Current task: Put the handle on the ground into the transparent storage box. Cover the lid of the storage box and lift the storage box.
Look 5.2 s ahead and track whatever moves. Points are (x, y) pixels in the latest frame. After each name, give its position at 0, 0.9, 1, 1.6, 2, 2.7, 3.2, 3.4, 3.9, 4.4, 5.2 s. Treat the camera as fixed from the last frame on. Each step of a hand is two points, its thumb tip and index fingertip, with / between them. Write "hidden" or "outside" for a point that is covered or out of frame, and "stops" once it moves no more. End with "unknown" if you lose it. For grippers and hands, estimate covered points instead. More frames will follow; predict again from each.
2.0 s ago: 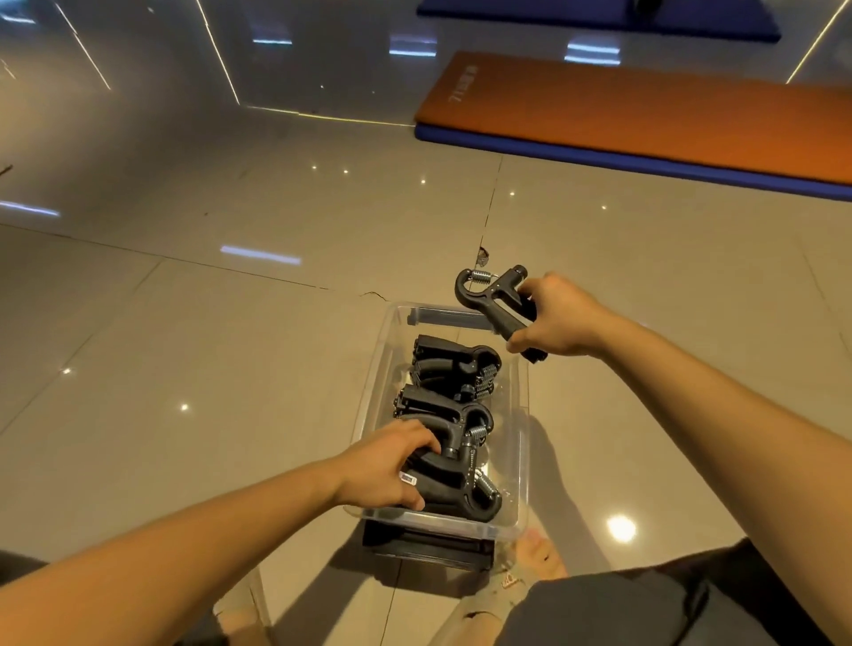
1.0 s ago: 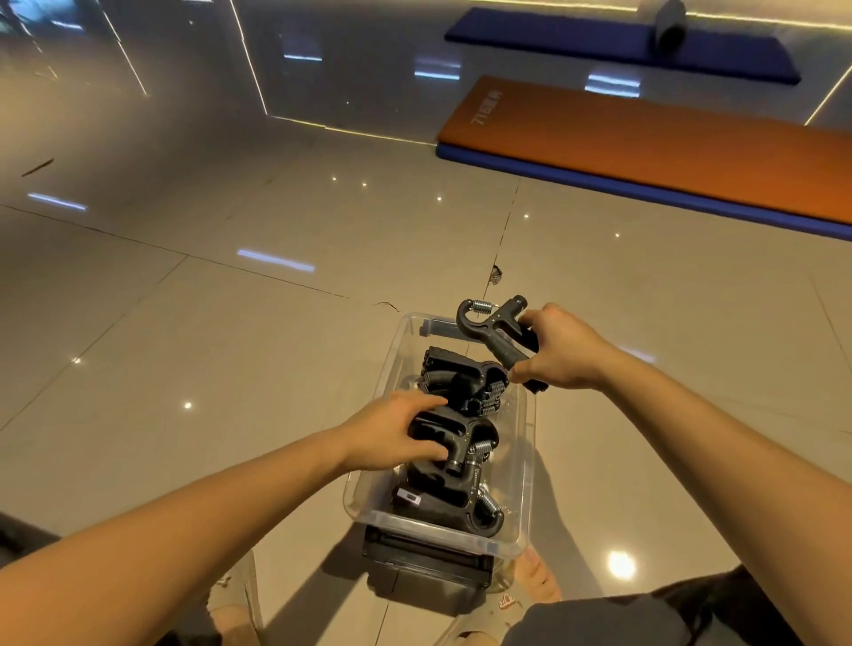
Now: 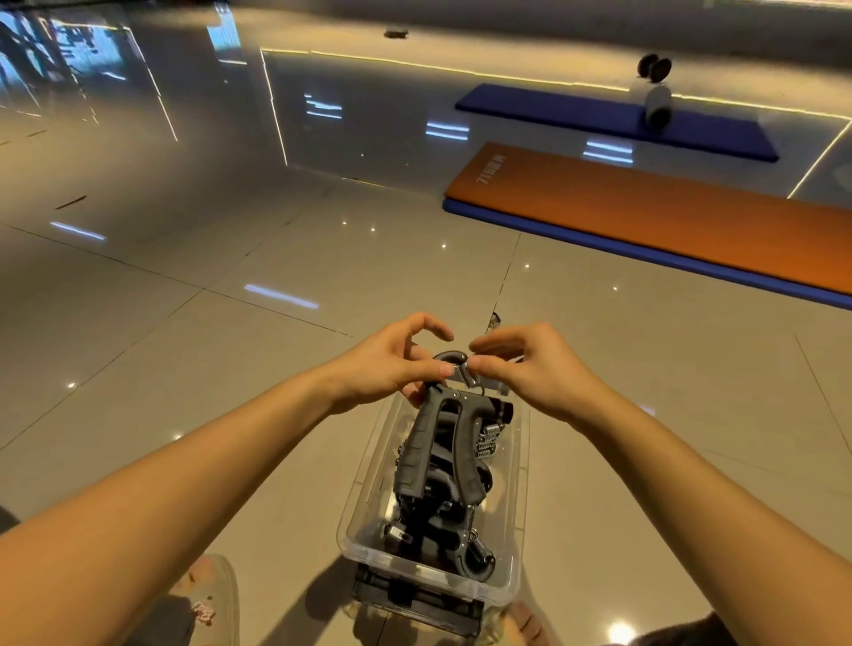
dark gray hand grip strengthener: (446, 424) (466, 373) (464, 376) (449, 464) (449, 472) (434, 450) stops
clear plastic lid with black handle: hidden hidden hidden hidden hidden hidden outside outside outside outside (558, 446)
left hand: (451, 367)/(454, 338) (459, 404)/(449, 343) (450, 397)/(448, 341) (432, 467)/(450, 424) (430, 475)/(450, 433) (570, 497)/(570, 464) outside outside outside outside (462, 387)/(432, 390)
right hand: (467, 358)/(466, 340) (512, 348)/(512, 348) (510, 355)/(510, 354) (512, 498)/(519, 409) (511, 498)/(518, 408) (643, 510)/(681, 465) outside outside outside outside (584, 428)/(573, 412)

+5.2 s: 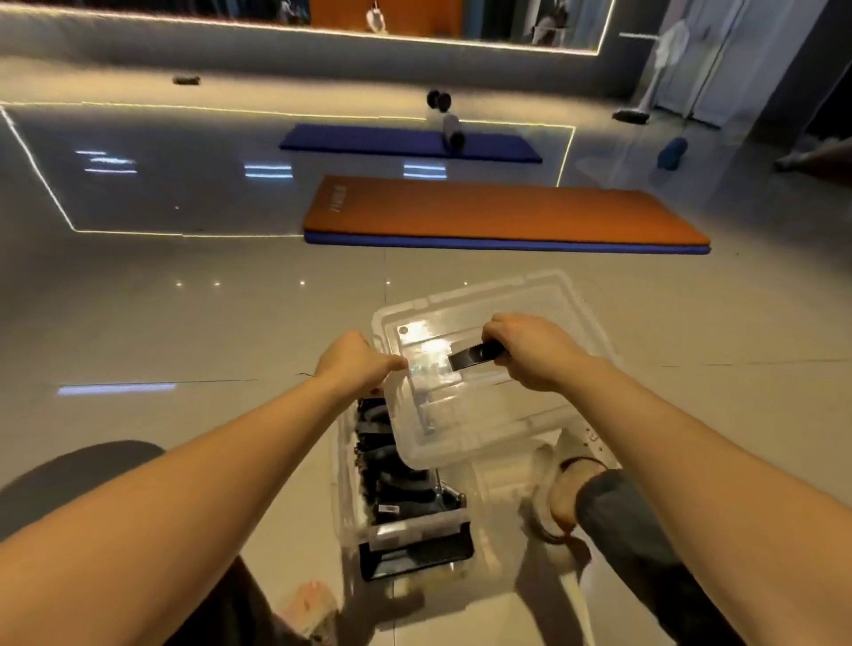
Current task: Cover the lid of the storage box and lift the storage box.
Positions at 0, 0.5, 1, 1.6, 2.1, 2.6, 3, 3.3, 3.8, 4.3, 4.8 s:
dark gray hand grip strengthener with white label: (415, 503) (415, 503) (415, 503) (415, 503) (415, 503) (415, 503) (415, 503) (415, 503) (415, 503) (397, 519) outside
clear plastic lid with black handle: (490, 366) (413, 358) (397, 407) (418, 430) (414, 431) (411, 450) (410, 451) (410, 450) (412, 450) (398, 451) (335, 595)
transparent storage box with black latches: (406, 480) (406, 480) (406, 480) (406, 480) (406, 480) (406, 480) (406, 480) (391, 496) (393, 493) (378, 487) (315, 616)
left hand: (407, 360)/(383, 372) (332, 399)/(322, 411) (342, 491)/(333, 510) (398, 516)/(407, 535) (398, 511)/(397, 524) (353, 541)/(322, 565) (358, 544)/(349, 590) (363, 554)/(358, 581) (366, 554)/(362, 577) (367, 553)/(359, 567) outside
right hand: (499, 355)/(489, 348) (416, 352)/(409, 342) (423, 327)/(425, 319) (418, 352)/(413, 353) (417, 362)/(408, 364) (449, 389)/(442, 383) (446, 391)/(432, 385) (440, 395)/(431, 385) (434, 397)/(431, 387) (414, 393)/(407, 387) (307, 442)/(285, 436)

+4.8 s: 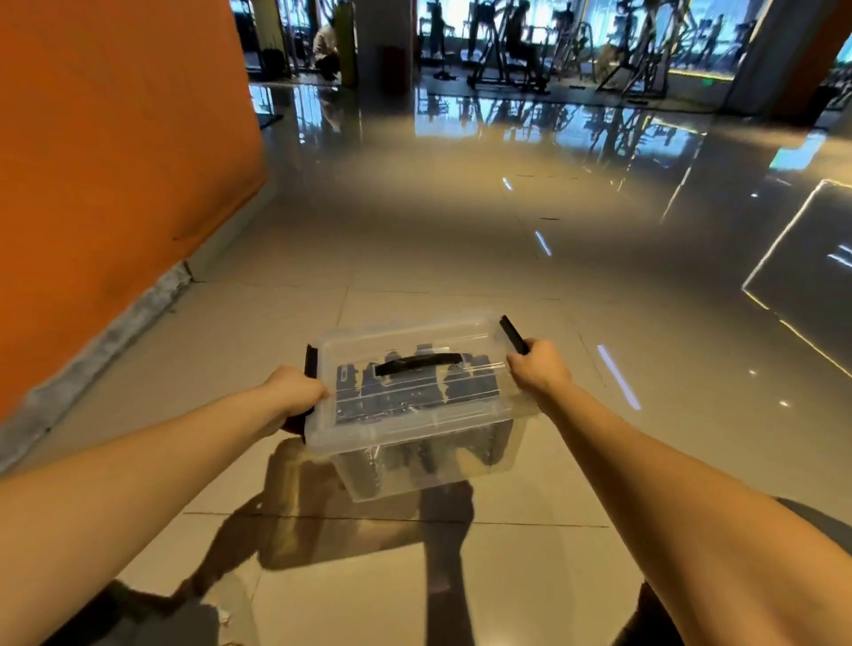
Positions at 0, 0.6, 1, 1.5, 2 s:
dark gray hand grip strengthener with white label: (350, 404) (24, 402) outside (22, 402) (14, 399)
clear plastic lid with black handle: (418, 376) (147, 331) (83, 362) (77, 376) (70, 376)
transparent storage box with black latches: (422, 416) (175, 377) (117, 398) (104, 398) (90, 395)
left hand: (326, 395)/(316, 394) (11, 382)/outside outside (10, 435)/(8, 439) (9, 441)/(6, 445)
right hand: (507, 355)/(512, 349) (249, 281)/(259, 274) (179, 312)/(180, 307) (149, 322)/(133, 322) (141, 324)/(151, 319)

